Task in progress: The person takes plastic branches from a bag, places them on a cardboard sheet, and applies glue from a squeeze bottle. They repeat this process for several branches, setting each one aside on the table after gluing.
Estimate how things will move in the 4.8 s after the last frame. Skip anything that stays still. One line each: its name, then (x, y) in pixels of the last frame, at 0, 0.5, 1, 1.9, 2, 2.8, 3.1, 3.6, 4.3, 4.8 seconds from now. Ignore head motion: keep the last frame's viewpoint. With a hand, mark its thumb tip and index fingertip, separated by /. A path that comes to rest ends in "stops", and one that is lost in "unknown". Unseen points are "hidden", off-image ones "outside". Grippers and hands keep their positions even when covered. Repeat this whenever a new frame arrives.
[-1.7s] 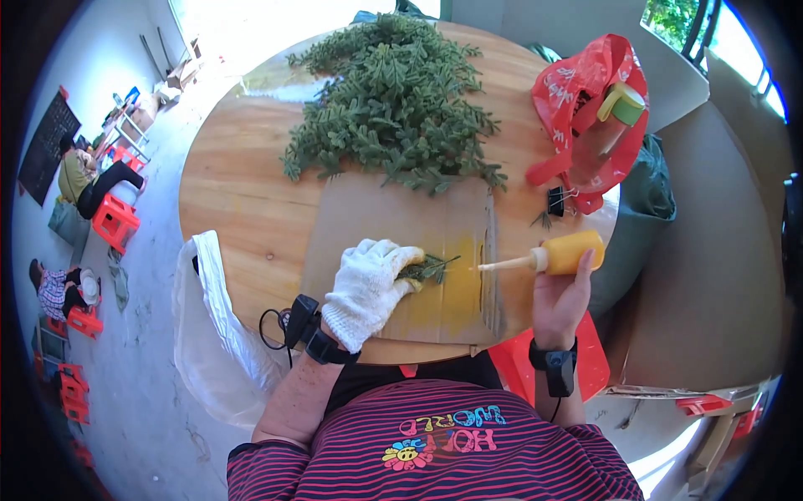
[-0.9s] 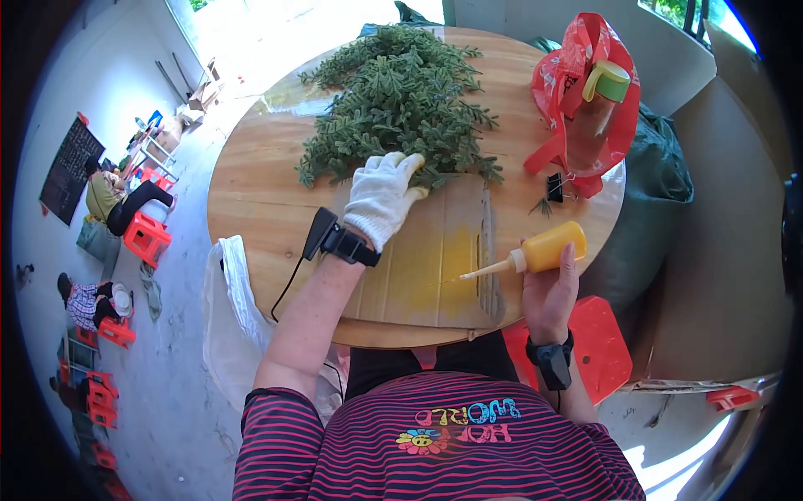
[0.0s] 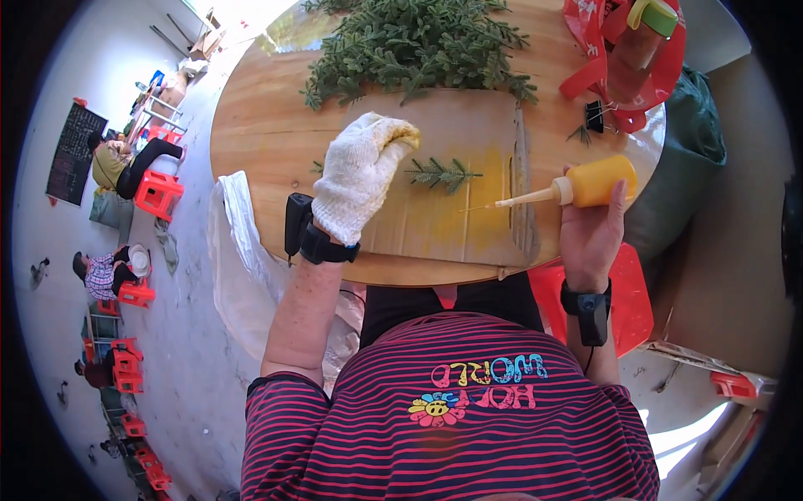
yellow glue squeeze bottle: (595, 183) (621, 175) (592, 155) (584, 152) (585, 153) (614, 161) (626, 177) (610, 167) (618, 168) (625, 182)
green plastic fir branch: (443, 174) (452, 172) (452, 177) (456, 176) (456, 176) (449, 176) (462, 177) (459, 175) (458, 177) (319, 158)
left hand: (407, 145)/(408, 131) (449, 186)/(438, 161) (454, 192)/(439, 163) unknown
right hand: (625, 185)/(605, 164) (652, 180)/(632, 154) (624, 158)/(612, 135) (612, 152)/(605, 132) (613, 152)/(606, 132) (641, 165)/(634, 145) (648, 177)/(635, 156) (638, 171)/(628, 149) (640, 172)/(635, 155) (652, 186)/(634, 162)

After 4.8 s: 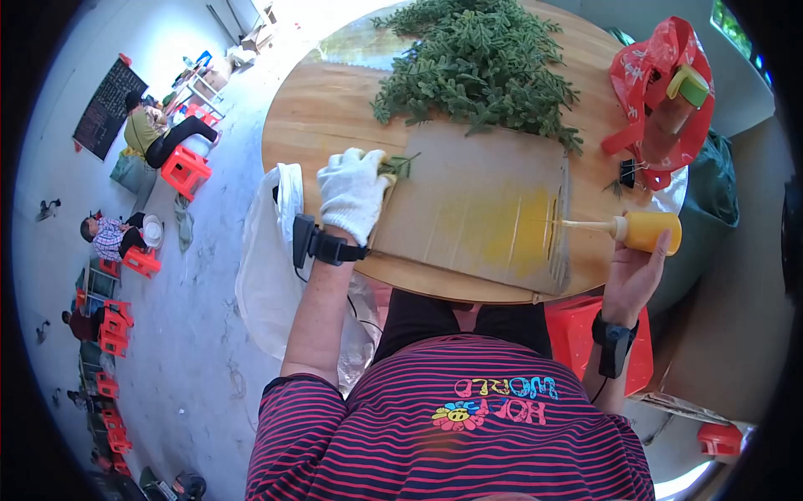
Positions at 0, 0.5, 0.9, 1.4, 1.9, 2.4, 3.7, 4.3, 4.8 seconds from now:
yellow glue squeeze bottle: (647, 230) (600, 219) (576, 218) (510, 211) (507, 223) (487, 199) (635, 246) (642, 233) (639, 222)
green plastic fir branch: (383, 168) (366, 173) stops
left hand: (385, 179)/(382, 155) (468, 219)/(471, 188) (498, 207)/(509, 199) (394, 178)/(417, 177) (386, 187)/(410, 186) (366, 153)/(396, 153) (532, 172)/(536, 169) (468, 114)/(464, 104) (463, 167)/(484, 157)
right hand: (669, 236)/(656, 214) (627, 221)/(603, 201) (599, 224)/(569, 205) unknown

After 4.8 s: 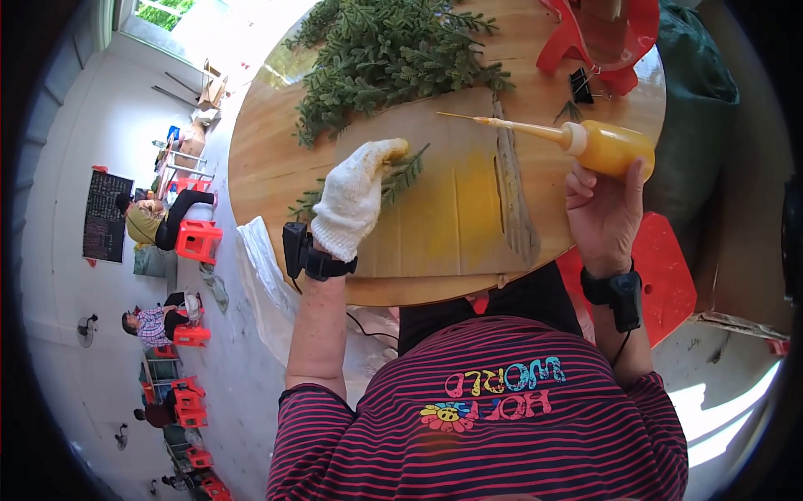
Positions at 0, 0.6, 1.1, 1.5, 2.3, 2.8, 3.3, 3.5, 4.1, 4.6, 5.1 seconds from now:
yellow glue squeeze bottle: (610, 149) (615, 151) (609, 149) (607, 156) (595, 155) (602, 163) (615, 157) (614, 159) (609, 159) (598, 163) (602, 170)
green plastic fir branch: (403, 174) (397, 176) (440, 185) (449, 184) (446, 188) (449, 183) (453, 182) (450, 182) (452, 185) (456, 187) (467, 191)
left hand: (384, 167)/(399, 147) (396, 192)/(385, 165) (414, 199)/(407, 174) (439, 201)/(428, 177) (445, 205)/(429, 177) (446, 204)/(426, 175) (440, 203)/(424, 173) (442, 203)/(426, 174) (442, 205)/(429, 174) (445, 205)/(434, 176) (442, 205)/(437, 185)
right hand: (647, 159)/(606, 132) (651, 167)/(606, 132) (642, 155)/(600, 131) (639, 160)/(605, 138) (615, 156)/(600, 134) (614, 176)/(608, 130) (649, 174)/(622, 133) (642, 170)/(622, 134) (635, 171)/(619, 127) (620, 175)/(613, 123) (623, 181)/(615, 130)

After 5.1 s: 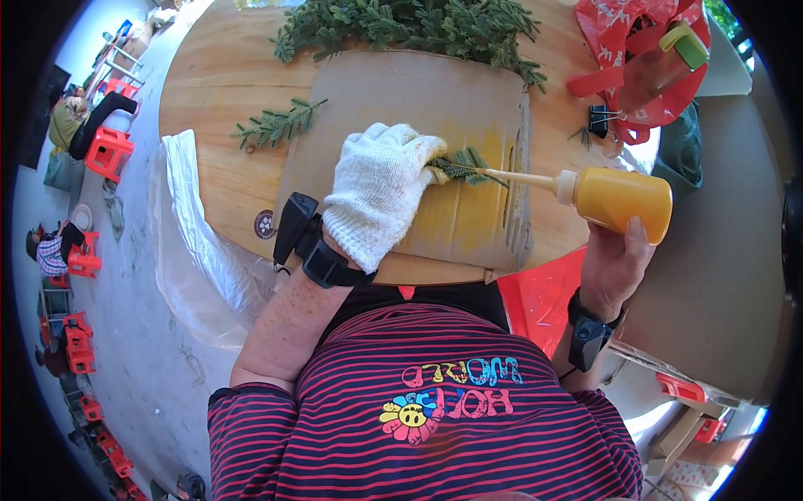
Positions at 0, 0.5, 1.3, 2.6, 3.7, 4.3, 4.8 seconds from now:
yellow glue squeeze bottle: (616, 202) (624, 220) (641, 230) (622, 248) (602, 177) (597, 167) (585, 165)
green plastic fir branch: (464, 168) (475, 173) (483, 177) (484, 181) (335, 108) stops
left hand: (434, 174)/(439, 151) (431, 178)/(439, 156) (428, 179)/(438, 158) (418, 181)/(434, 159) (271, 129)/(269, 94) (344, 71)/(348, 57) (365, 22)/(370, 12)
right hand: (637, 220)/(635, 174) (642, 238)/(642, 195) (659, 252)/(656, 214) (637, 263)/(637, 232) (625, 194)/(600, 169) (622, 184)/(606, 158) (610, 183)/(594, 158)

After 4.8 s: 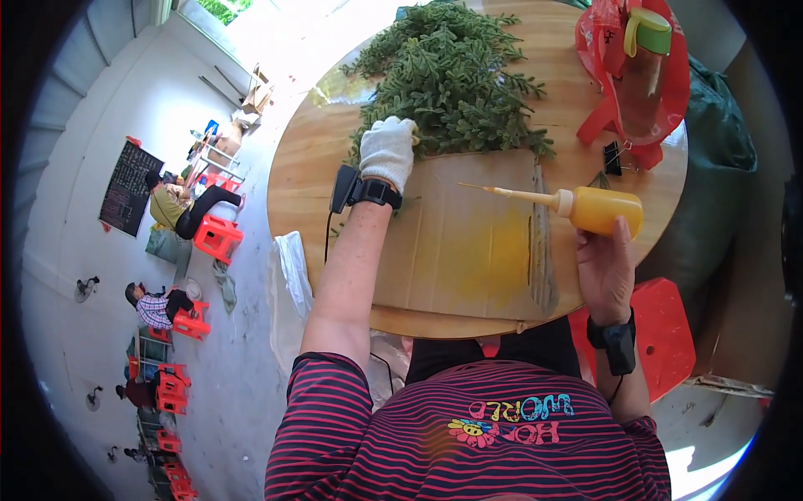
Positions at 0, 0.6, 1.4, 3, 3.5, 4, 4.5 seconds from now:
yellow glue squeeze bottle: (601, 210) (621, 215) hidden (623, 246) (614, 248) (609, 248) (616, 250)
green plastic fir branch: hidden (451, 222) (477, 217) (481, 252) (480, 253) (483, 254) hidden
left hand: (410, 135)/(411, 125) (441, 205)/(445, 198) (469, 224)/(472, 199) (473, 268)/(467, 240) stops
right hand: (626, 219)/(610, 200) (645, 221)/(623, 201) unknown

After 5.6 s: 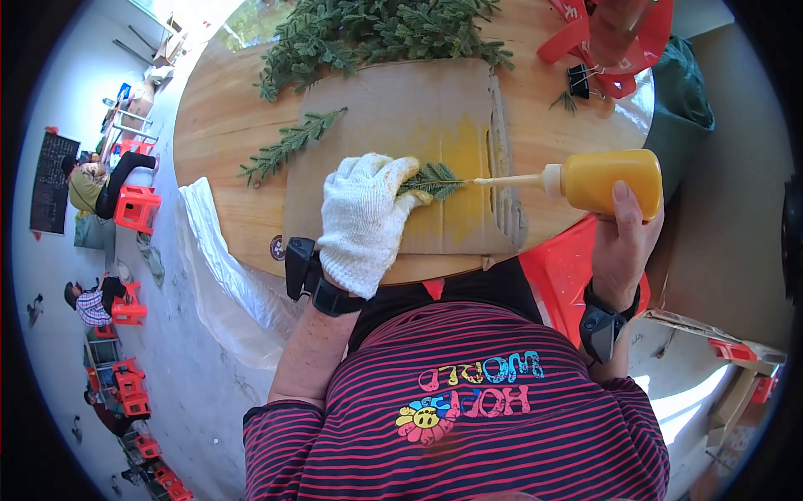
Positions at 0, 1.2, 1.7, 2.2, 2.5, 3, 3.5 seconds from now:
yellow glue squeeze bottle: (606, 183) (610, 173) (585, 154) (583, 149) (584, 145) (597, 129) (602, 119)
green plastic fir branch: (276, 153) hidden (301, 120) (280, 111) (228, 133) (250, 284) hidden
green plastic fir branch: (261, 165) hidden (294, 128) (276, 122) (231, 150) (257, 293) hidden
green plastic fir branch: (310, 129) (310, 129) (308, 107) (285, 99) (223, 119) (238, 277) hidden
green plastic fir branch: (430, 182) (314, 149) (311, 128) (286, 110) (228, 128) (248, 279) hidden
left hand: (417, 198)/(412, 167) (312, 165)/(294, 136) (305, 137)/(285, 105) (278, 114)/(273, 90) (230, 134)/(218, 109) (254, 282)/(241, 269) (253, 283)/(259, 277)
right hand: (621, 181)/(624, 160) (636, 180)/(622, 155) (611, 160)/(595, 139) (608, 155)/(592, 134) (606, 148)/(589, 130) (626, 134)/(598, 117) (627, 119)/(595, 105)

